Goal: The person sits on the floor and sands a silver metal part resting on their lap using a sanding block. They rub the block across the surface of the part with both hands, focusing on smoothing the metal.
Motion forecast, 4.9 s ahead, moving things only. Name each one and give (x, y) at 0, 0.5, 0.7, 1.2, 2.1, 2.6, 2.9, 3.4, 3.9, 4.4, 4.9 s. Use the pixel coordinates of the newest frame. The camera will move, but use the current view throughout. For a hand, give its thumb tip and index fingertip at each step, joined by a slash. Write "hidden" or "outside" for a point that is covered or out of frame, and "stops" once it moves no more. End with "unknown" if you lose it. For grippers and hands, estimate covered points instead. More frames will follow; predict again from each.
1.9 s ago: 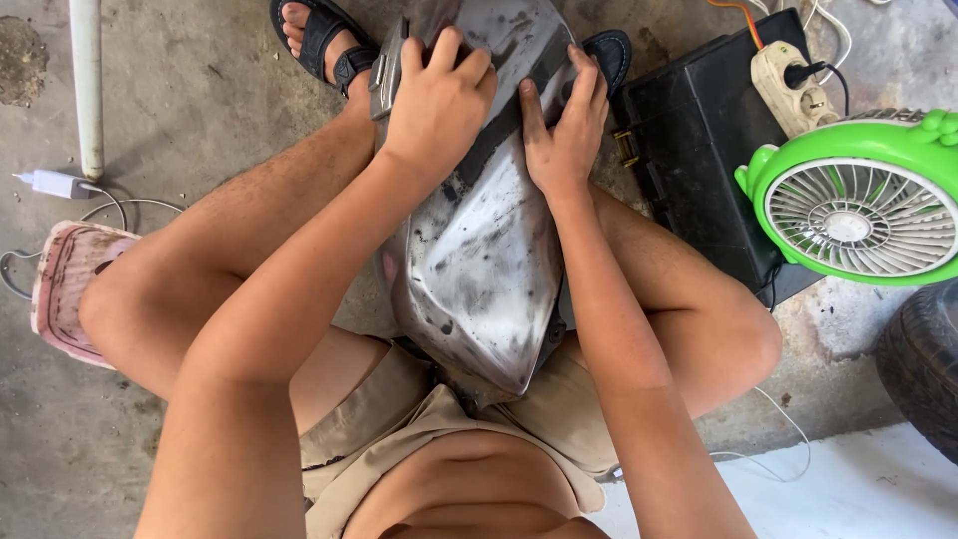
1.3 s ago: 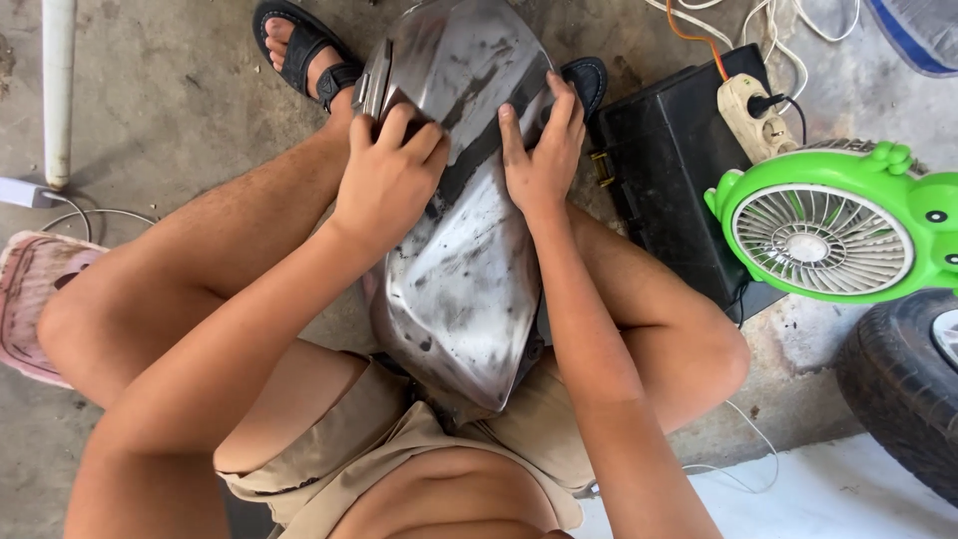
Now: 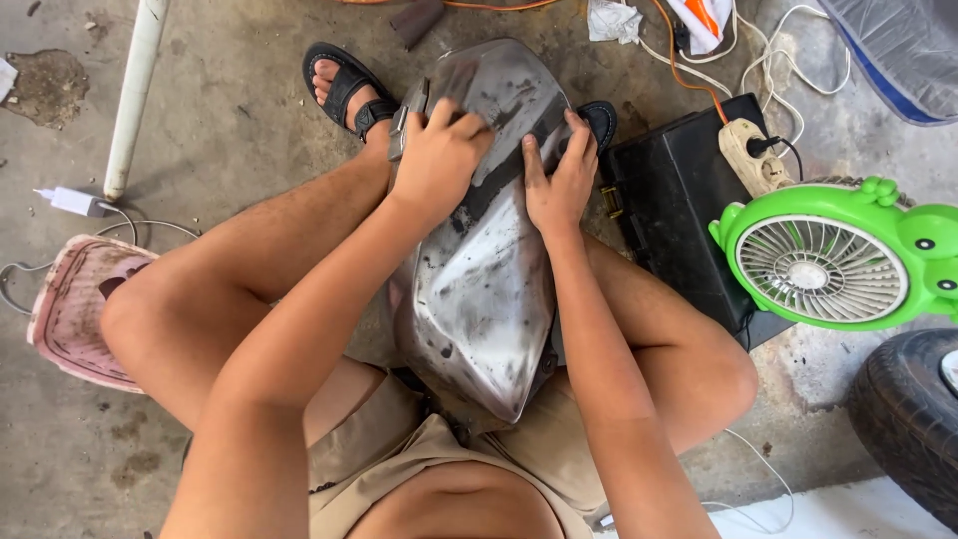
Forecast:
silver metal motorcycle fuel tank: (482, 225) (483, 222) (486, 223) (488, 222) (490, 222) (493, 219) (494, 219) (500, 220) stops
folded reddish-brown sandpaper: (445, 120) (450, 121) (446, 135) (441, 150) (443, 143) (457, 132) (447, 146) (453, 151) (455, 151) (458, 146) (465, 142)
left hand: (473, 141)/(488, 135) (477, 144)/(488, 132) (473, 164)/(482, 148) (469, 178)/(484, 155) (473, 173)/(484, 153) (486, 161)/(495, 146) (476, 174)/(485, 155) (475, 179)/(487, 158) (479, 177)/(487, 159) (486, 171)/(493, 155) (488, 162)/(492, 147)
right hand: (529, 138)/(562, 116) (523, 140)/(564, 115) (525, 141)/(565, 116) (529, 142)/(567, 117) (527, 142)/(568, 117) (530, 142)/(570, 119) (530, 142)/(570, 117) (529, 143)/(575, 118) (528, 144)/(574, 118) (542, 143)/(574, 119) (566, 147)/(568, 121)

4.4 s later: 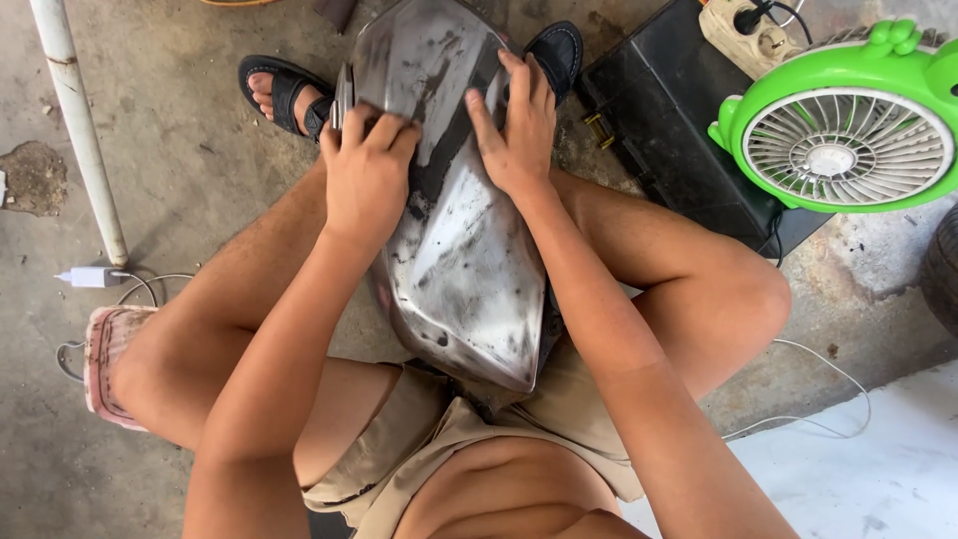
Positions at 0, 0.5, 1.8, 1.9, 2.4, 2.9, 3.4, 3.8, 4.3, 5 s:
silver metal motorcycle fuel tank: (452, 192) (453, 196) (451, 197) (449, 197) (455, 195) (457, 201) (457, 204) (455, 202) (438, 207) (438, 207)
folded reddish-brown sandpaper: (371, 127) (380, 120) (376, 133) (381, 103) (387, 93) (386, 100) (389, 86) (367, 180) (353, 188) (374, 218)
left hand: (410, 147)/(414, 126) (412, 135)/(413, 117) (410, 153)/(412, 130) (417, 123)/(420, 102) (419, 110)/(420, 98) (413, 120)/(421, 104) (420, 104)/(426, 93) (379, 196)/(385, 164) (360, 184)/(351, 158) (389, 213)/(366, 173)
right hand: (468, 96)/(501, 56) (493, 94)/(497, 61) (482, 98)/(497, 62) (479, 96)/(494, 61) (483, 98)/(496, 63) (485, 98)/(497, 67) (488, 97)/(495, 69) (483, 101)/(499, 72) (403, 241)/(408, 200) (417, 253)/(419, 229)

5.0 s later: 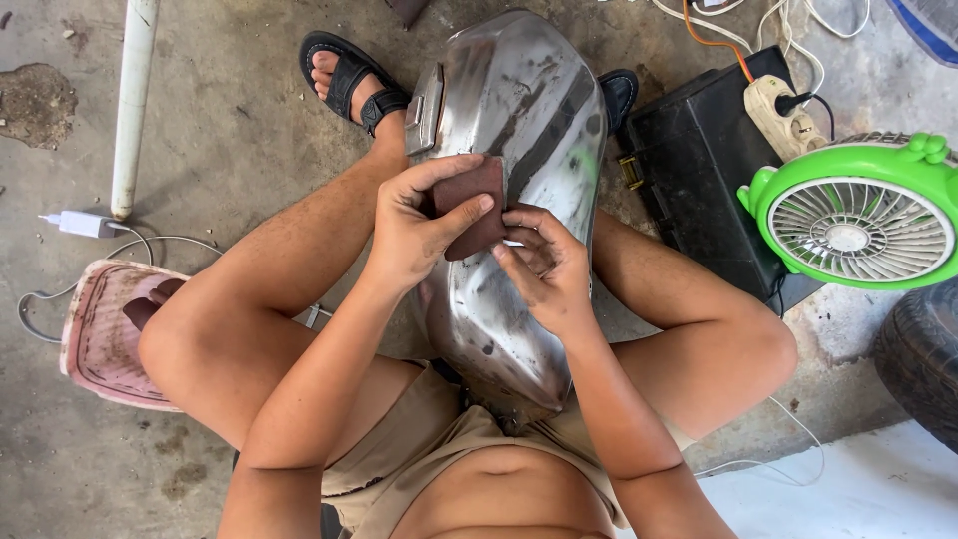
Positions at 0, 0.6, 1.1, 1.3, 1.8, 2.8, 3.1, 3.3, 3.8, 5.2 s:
silver metal motorcycle fuel tank: (506, 207) (506, 207) (506, 207) (506, 207) (506, 207) (478, 222) (470, 220) (469, 211) (469, 206) (481, 208)
folded reddish-brown sandpaper: (470, 207) (487, 202) (507, 212) (513, 214) (548, 248) (489, 163) (491, 124) (477, 144) (477, 145) (492, 122)
left hand: (497, 205)/(482, 162) (492, 194)/(462, 136) (495, 195)/(484, 167) (496, 202)/(492, 192) (545, 232)/(534, 242) (423, 184)/(421, 173) (416, 177)/(420, 164) (394, 166)/(409, 154) (389, 165)/(404, 152) (401, 171)/(412, 157)
right hand: (498, 248)/(504, 225) (525, 220)/(537, 228) (537, 226)/(556, 190) (551, 220)/(561, 206) (538, 240)/(557, 237) (495, 172)/(478, 152) (493, 142)/(483, 110) (497, 164)/(478, 120) (492, 161)/(475, 118) (502, 130)/(494, 97)

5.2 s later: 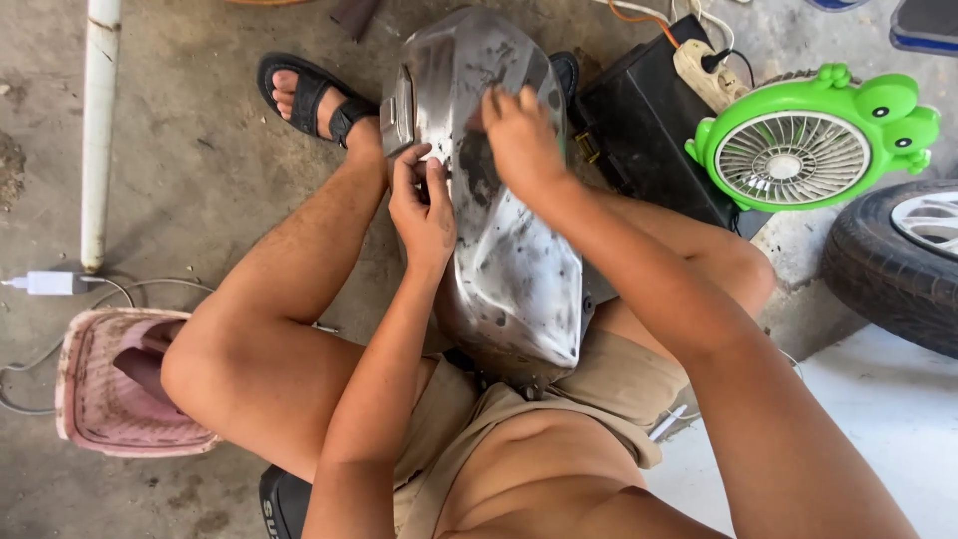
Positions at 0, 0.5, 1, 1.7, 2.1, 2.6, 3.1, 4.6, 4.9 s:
folded reddish-brown sandpaper: (486, 114) (490, 118) (479, 154) (492, 139) (501, 107) (487, 126) (480, 145) (495, 110) (492, 105)
right hand: (497, 119)/(486, 92) (499, 128)/(491, 96) (491, 162)/(476, 131) (505, 155)/(488, 122) (519, 115)/(494, 91) (510, 129)/(480, 96) (500, 151)/(472, 122) (514, 118)/(490, 87) (511, 110)/(487, 81)

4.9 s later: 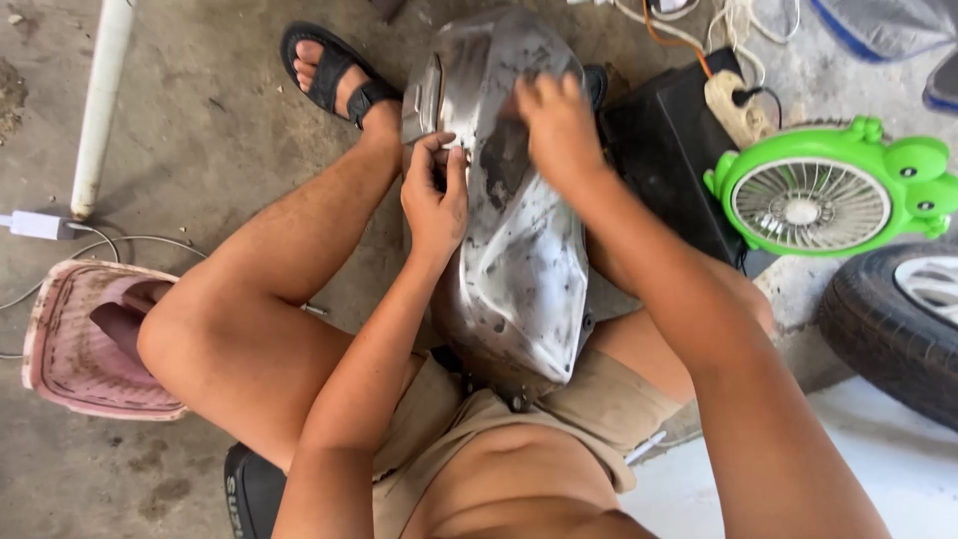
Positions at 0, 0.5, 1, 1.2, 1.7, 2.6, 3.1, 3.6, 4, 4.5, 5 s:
folded reddish-brown sandpaper: (521, 102) (505, 147) (503, 140) (521, 107) (515, 113) (507, 134) (513, 127) (518, 114) (510, 140) (504, 145) (512, 103)
left hand: (457, 155)/(453, 139) (446, 148)/(454, 138) (440, 143)/(449, 133) (452, 149)/(449, 136) (453, 149)/(451, 137) (446, 148)/(446, 135) (451, 149)/(449, 136) (449, 154)/(449, 139) (437, 144)/(445, 133) stops
right hand: (540, 111)/(520, 77) (519, 158)/(499, 126) (523, 148)/(503, 116) (543, 121)/(526, 82) (533, 128)/(521, 87) (526, 146)/(510, 102) (534, 137)/(522, 92) (538, 126)/(528, 84) (531, 148)/(507, 117) (523, 153)/(498, 119) (526, 117)/(513, 85)

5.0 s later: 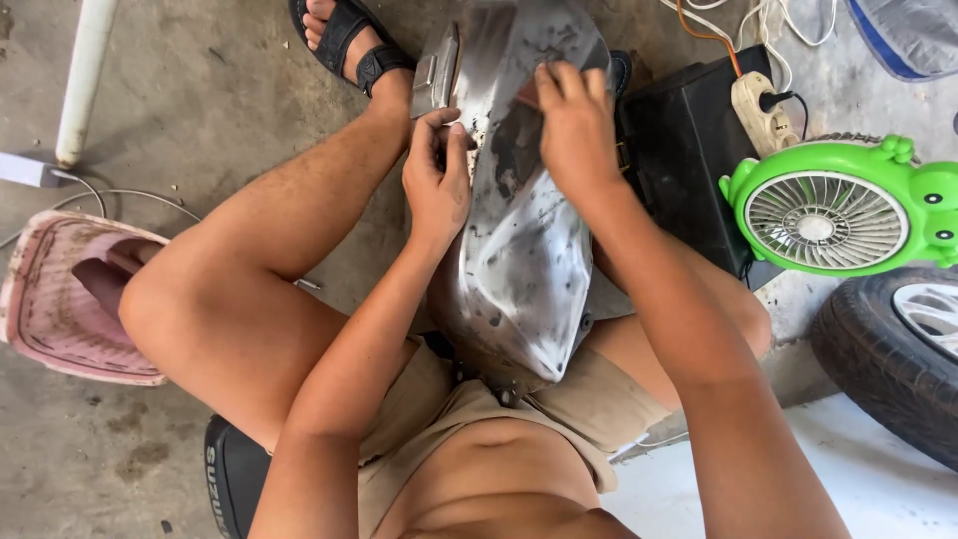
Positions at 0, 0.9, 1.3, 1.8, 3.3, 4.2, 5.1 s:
silver metal motorcycle fuel tank: (509, 180) (530, 177) (526, 177) (530, 181) (537, 185) (517, 183) (495, 182)
folded reddish-brown sandpaper: (536, 90) (585, 204) (584, 212) (585, 212) (583, 238) (565, 82) (534, 62)
left hand: (448, 127)/(460, 117) (460, 130)/(464, 120) (454, 129)/(459, 122) (460, 130)/(470, 124) (569, 226)/(570, 221) (497, 151)/(492, 121) (465, 133)/(458, 112)
right hand: (548, 106)/(538, 71) (592, 193)/(592, 174) (600, 192)/(591, 184) (600, 181)/(594, 189) (567, 247)/(587, 214) (567, 109)/(564, 89) (522, 119)/(518, 72)

